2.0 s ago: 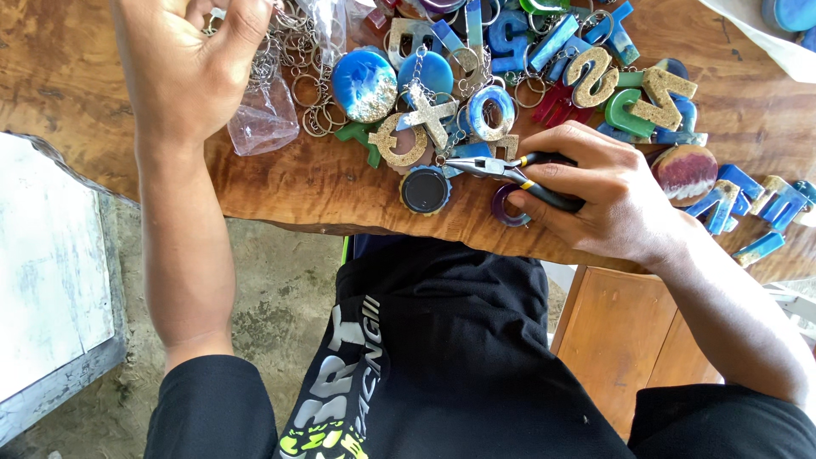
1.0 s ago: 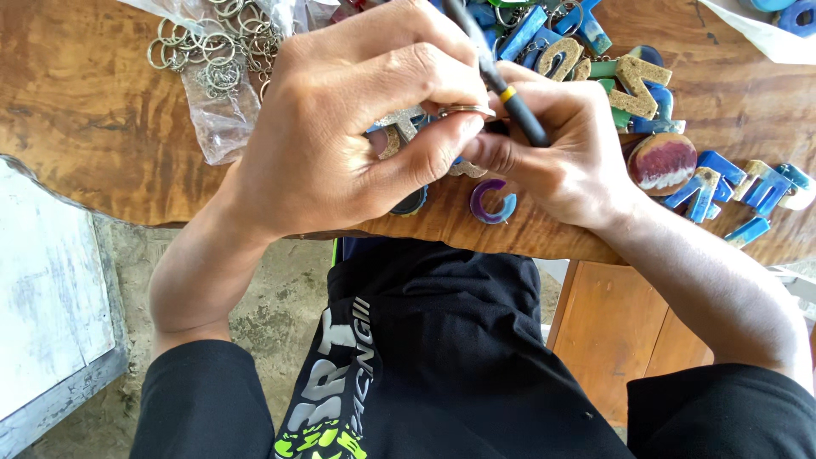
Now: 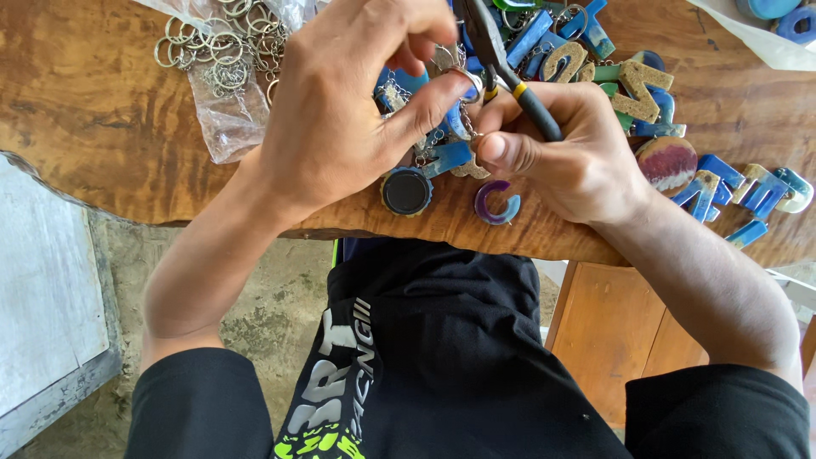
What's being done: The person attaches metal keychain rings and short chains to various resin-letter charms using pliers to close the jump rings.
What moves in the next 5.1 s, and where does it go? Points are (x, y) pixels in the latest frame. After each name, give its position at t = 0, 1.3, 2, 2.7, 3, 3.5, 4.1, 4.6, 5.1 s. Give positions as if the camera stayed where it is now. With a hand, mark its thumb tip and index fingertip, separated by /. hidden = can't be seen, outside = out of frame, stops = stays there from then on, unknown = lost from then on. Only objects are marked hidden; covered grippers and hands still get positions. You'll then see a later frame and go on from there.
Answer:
needle-nose pliers with black and yellow handles: (500, 66) (542, 54) (552, 75) (511, 105) (529, 91) (517, 101) (517, 103) (514, 114) (516, 132)
metal key ring with short chain: (467, 97) (483, 115) (486, 115) (476, 124) (439, 85) hidden hidden (441, 92) (442, 106)
left hand: (466, 73)/(445, 52) (484, 110)/(474, 108) (477, 113)/(475, 110) (449, 107)/(443, 108) (413, 67)/(419, 82) (423, 71)/(423, 86) (414, 68)/(424, 84) (423, 81)/(424, 96) (421, 90)/(425, 104)
right hand: (486, 145)/(483, 140) (488, 118)/(493, 113) (483, 117)/(497, 106) (492, 119)/(509, 121) (519, 101)/(532, 69) (518, 92)/(541, 99) (518, 102)/(546, 107) (503, 109)/(545, 123) (532, 139)/(532, 155)

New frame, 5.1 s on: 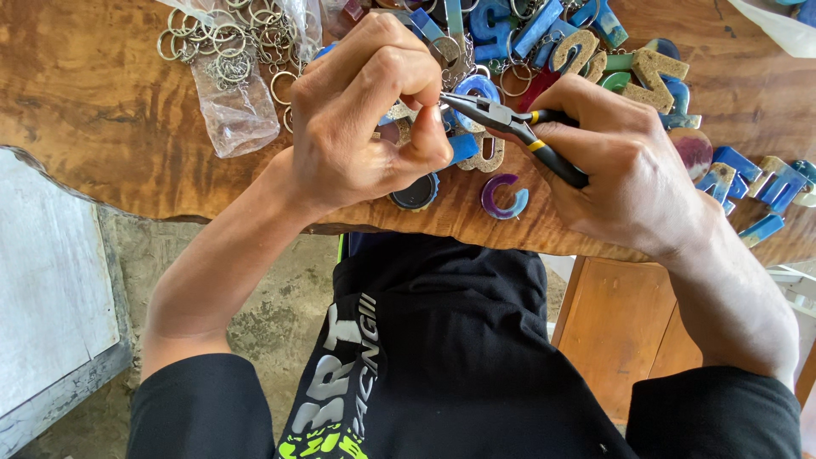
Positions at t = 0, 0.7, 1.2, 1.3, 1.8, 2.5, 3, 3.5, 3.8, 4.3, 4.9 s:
needle-nose pliers with black and yellow handles: (520, 125) (564, 56) (557, 58) (556, 60) (553, 59) (553, 58) (552, 59) (547, 62) (546, 62) (547, 64) (529, 78)
purple and light blue resin letter C: (504, 196) (504, 196) (509, 207) (508, 203) (455, 86) (428, 19) (434, 22) (437, 28) (436, 26) (433, 24) (460, 73)
metal key ring with short chain: (444, 99) (469, 52) (467, 59) (468, 55) (466, 56) (464, 58) (465, 60) (463, 62) (462, 61) (460, 61) (454, 55)
left hand: (423, 82)/(426, 97) (504, 228)/(510, 185) (501, 214)/(523, 187) (500, 210)/(530, 177) (468, 88)/(466, 43) (436, 43)/(428, 11) (438, 47)/(435, 7) (425, 37)/(440, 4) (425, 34)/(440, 3) (429, 51)/(443, 7) (441, 46)/(444, 53)
right hand: (536, 132)/(537, 148) (610, 72)/(612, 92) (588, 69)/(603, 95) (584, 77)/(602, 97) (582, 82)/(599, 98) (578, 79)/(596, 90) (588, 88)/(595, 100) (581, 83)/(584, 97) (581, 89)/(583, 99) (589, 95)/(583, 103) (556, 91)/(561, 109)

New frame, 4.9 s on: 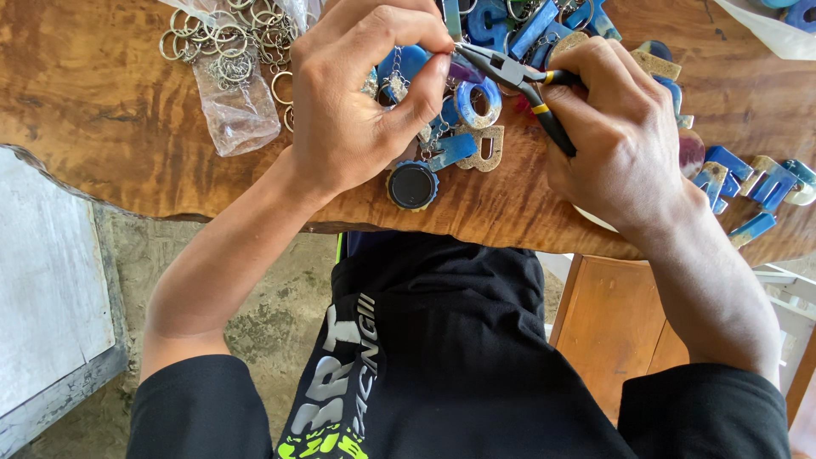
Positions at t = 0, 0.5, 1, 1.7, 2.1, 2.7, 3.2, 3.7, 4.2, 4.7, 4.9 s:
needle-nose pliers with black and yellow handles: (525, 78) (517, 85) (508, 86) (504, 97) (504, 100) (507, 108) (630, 36) (690, 51) (723, 32) (533, 223) (541, 212)
purple and light blue resin letter C: (459, 71) (436, 79) (452, 93) (461, 100) (466, 105) (469, 107) (464, 131) (467, 127) (460, 127) stops
gold glitter and blue resin letter N: (655, 69) (655, 69) (655, 69) (655, 69) (655, 69) (655, 69) (655, 69) (655, 69) (660, 41) (505, 196) (511, 195)
metal key ring with short chain: (453, 55) (447, 62) (446, 75) hidden hidden hidden (461, 109) (478, 110) (491, 110) stops
left hand: (440, 45)/(444, 52) (428, 52)/(431, 63) (432, 62)/(431, 70) (438, 72)/(429, 76) (439, 80)/(434, 82) (442, 86)/(436, 87) (451, 104)/(447, 106) (472, 88)/(470, 91) (450, 52)/(443, 61) outside/(199, 6) (170, 39)/(166, 7)
right hand: (552, 90)/(557, 108) (516, 98)/(541, 104) (495, 104)/(505, 73) (493, 114)/(511, 84) (514, 97)/(506, 80) (510, 101)/(535, 115) (581, 74)/(604, 33) (625, 127)/(675, 67) (673, 54)/(686, 33) (534, 222)/(539, 209) (525, 229)/(550, 203)

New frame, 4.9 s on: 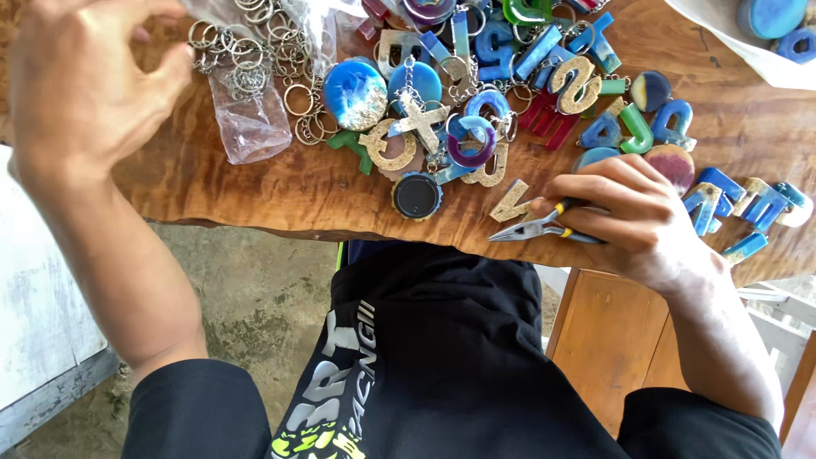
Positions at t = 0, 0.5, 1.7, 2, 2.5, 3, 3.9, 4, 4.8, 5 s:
needle-nose pliers with black and yellow handles: (546, 226) (553, 213) (560, 204) (557, 204) (557, 200) (578, 192) (515, 115) (516, 113) (526, 96) (526, 98)
metal key ring with short chain: hidden hidden (197, 52) (204, 50) (201, 50) (285, 86) (473, 143) (471, 138) hidden hidden
left hand: (191, 48)/(189, 18) (204, 36)/(209, 34) (199, 39)/(186, 51) (195, 63)/(190, 47) (192, 61)/(177, 65) (256, 89)/(261, 93) (451, 132)/(451, 135) (442, 117)/(440, 117) (486, 149)/(497, 137) (487, 152)/(496, 140)
right hand: (529, 242)/(554, 218) (541, 222)/(555, 207) (546, 213)/(559, 207) (545, 207)/(554, 202) (545, 209)/(561, 204) (544, 204)/(567, 201) (484, 168)/(478, 159) (486, 166)/(478, 162) (495, 147)/(490, 156) (496, 148)/(486, 156)

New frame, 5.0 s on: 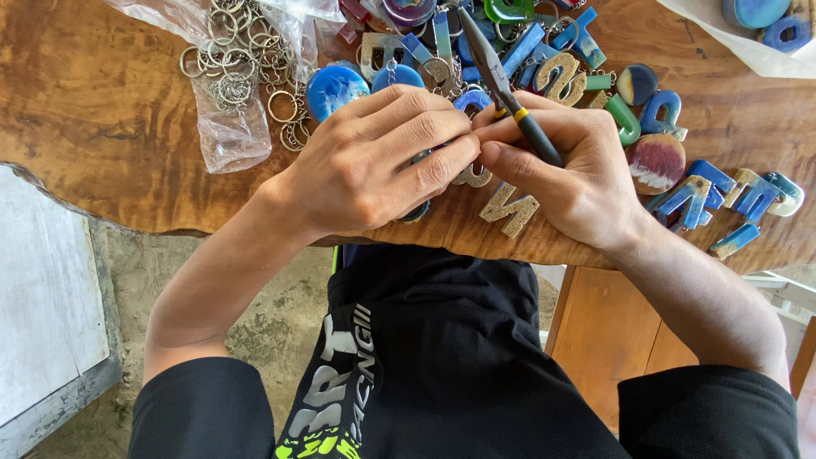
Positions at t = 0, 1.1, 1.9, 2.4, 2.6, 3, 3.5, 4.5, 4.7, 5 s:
needle-nose pliers with black and yellow handles: (507, 97) (517, 129) (523, 125) (518, 126) (521, 125) (516, 133) (518, 137) (561, 116) (617, 107) (641, 108)
metal key ring with short chain: hidden (444, 132) (445, 132) (444, 132) (445, 131) (441, 134) (439, 136) (467, 106) (525, 113) (550, 98)
left hand: (467, 154)/(477, 141) (433, 107)/(434, 110) (431, 106)/(430, 113) (433, 106)/(433, 116) (435, 106)/(434, 115) (432, 117)/(434, 122) (424, 119)/(428, 126) (449, 144)/(443, 133) (516, 217)/(490, 177) (512, 248)/(485, 171)
right hand: (478, 148)/(470, 156) (516, 127)/(531, 117) (503, 140)/(542, 105) (508, 126)/(532, 108) (515, 120)/(536, 111) (512, 129)/(529, 120) (519, 109)/(548, 125) (548, 96)/(564, 92) (630, 93)/(612, 86) (650, 97)/(638, 92)

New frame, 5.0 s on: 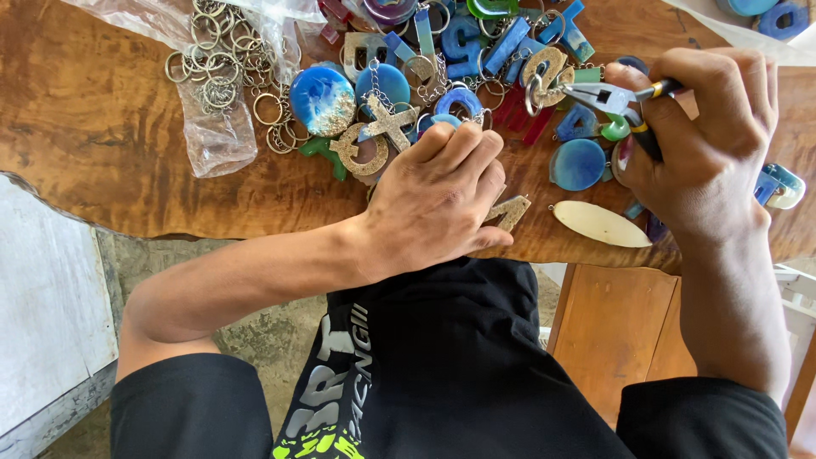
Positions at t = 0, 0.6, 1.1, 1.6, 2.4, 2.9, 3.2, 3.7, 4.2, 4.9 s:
needle-nose pliers with black and yellow handles: (630, 101) (608, 109) (527, 163) (519, 166) (520, 145) (516, 146) (512, 150) stops
gold glitter and blue resin letter N: (505, 212) (501, 209) (414, 122) (432, 136) (414, 147) (409, 146) (406, 161) (414, 161) (416, 166) (418, 159)
metal key ring with short chain: (538, 93) (521, 111) (462, 173) (451, 175) (451, 152) (451, 151) (451, 158) (455, 160) (457, 162) (455, 154)
left hand: (504, 246)/(474, 169) (476, 204)/(492, 198) (397, 123)/(407, 89) (413, 137)/(428, 103) (448, 143)/(450, 135) (438, 130)/(439, 136) (439, 139)/(439, 140) (439, 144)/(441, 150) (444, 150)/(444, 154) (441, 141)/(438, 144)
right hand: (638, 89)/(627, 85) (599, 82)/(620, 108) (543, 146)/(529, 146) (548, 153)/(543, 160) (545, 139)/(516, 126) (521, 138)/(516, 126) (509, 143)/(506, 117) (515, 146)/(506, 112) (512, 143)/(511, 113) (519, 144)/(507, 120)

